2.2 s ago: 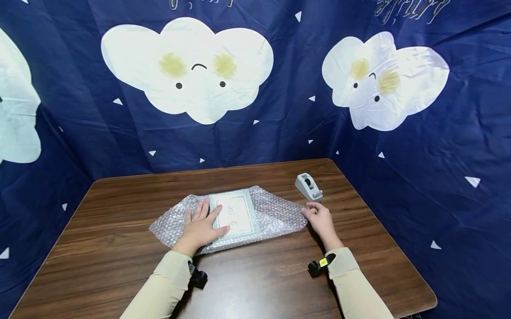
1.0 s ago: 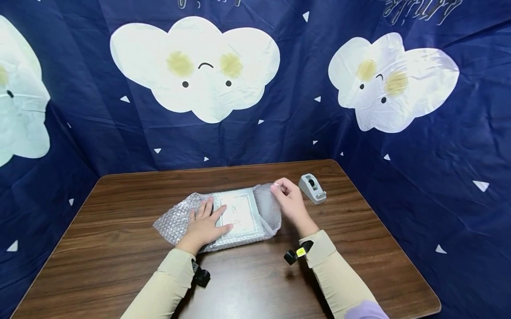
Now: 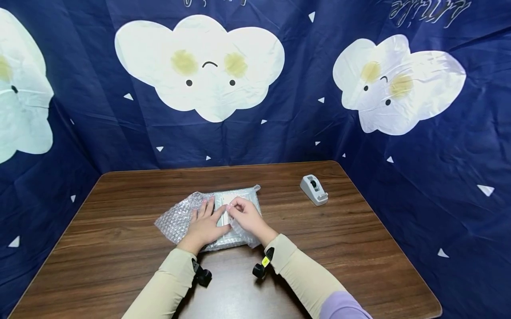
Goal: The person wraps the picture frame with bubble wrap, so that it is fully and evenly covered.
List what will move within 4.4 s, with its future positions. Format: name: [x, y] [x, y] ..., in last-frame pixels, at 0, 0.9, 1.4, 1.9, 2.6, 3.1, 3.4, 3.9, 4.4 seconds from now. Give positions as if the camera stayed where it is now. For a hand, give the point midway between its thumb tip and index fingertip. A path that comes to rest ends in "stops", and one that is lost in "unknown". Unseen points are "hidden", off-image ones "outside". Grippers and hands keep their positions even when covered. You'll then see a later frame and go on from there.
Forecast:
left hand: [220, 216] [218, 214] [215, 207] [219, 215] [219, 215] [218, 215] [218, 215] [218, 215] [195, 209]
right hand: [221, 211] [224, 211] [226, 209] [226, 207] [244, 200] [230, 200] [229, 202] [231, 211] [231, 213]

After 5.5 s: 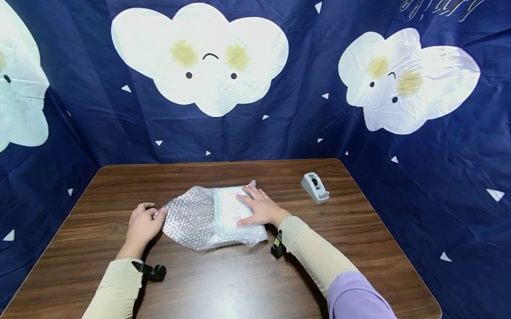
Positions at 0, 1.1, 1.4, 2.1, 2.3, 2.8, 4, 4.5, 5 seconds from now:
sheet of bubble wrap: [216, 218] [216, 217] [218, 217] [225, 216] [229, 216] [232, 216] [236, 217] stops
left hand: [153, 217] [156, 200] [163, 195] [184, 184] [192, 181] [203, 184] [220, 196] stops

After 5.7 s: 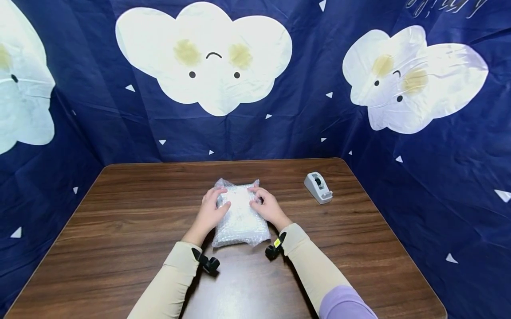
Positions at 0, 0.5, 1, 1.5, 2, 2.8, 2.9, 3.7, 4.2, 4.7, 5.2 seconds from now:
strip of clear tape: hidden hidden hidden hidden hidden hidden [324, 183] [327, 193] stops
left hand: [221, 198] [228, 206] [228, 205] [228, 203] [229, 205] [230, 206] unknown
right hand: [247, 204] [244, 200] [246, 197] [247, 193] [246, 200] [314, 183] [321, 183] [324, 196] stops

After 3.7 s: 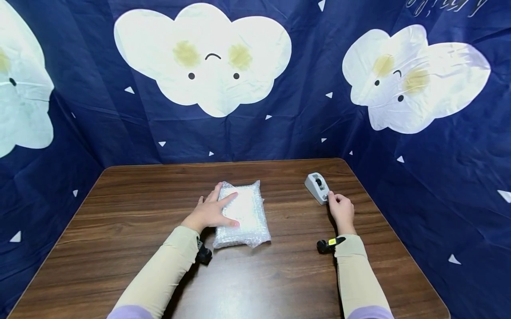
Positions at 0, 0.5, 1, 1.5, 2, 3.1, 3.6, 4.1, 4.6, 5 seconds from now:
strip of clear tape: [328, 193] [328, 195] [328, 195] [329, 195] [333, 197] [334, 200] [329, 191] [301, 189] [270, 187] [259, 194]
right hand: [325, 197] [324, 197] [322, 195] [324, 197] [329, 198] [331, 204] [325, 196] [295, 192] [263, 191] [252, 197]

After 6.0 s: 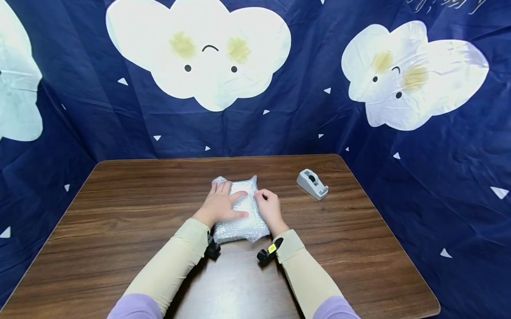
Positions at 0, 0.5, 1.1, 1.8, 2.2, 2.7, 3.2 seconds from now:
right hand: [248, 195] [251, 200] [252, 202] [251, 204] [253, 203] [255, 204] [253, 193]

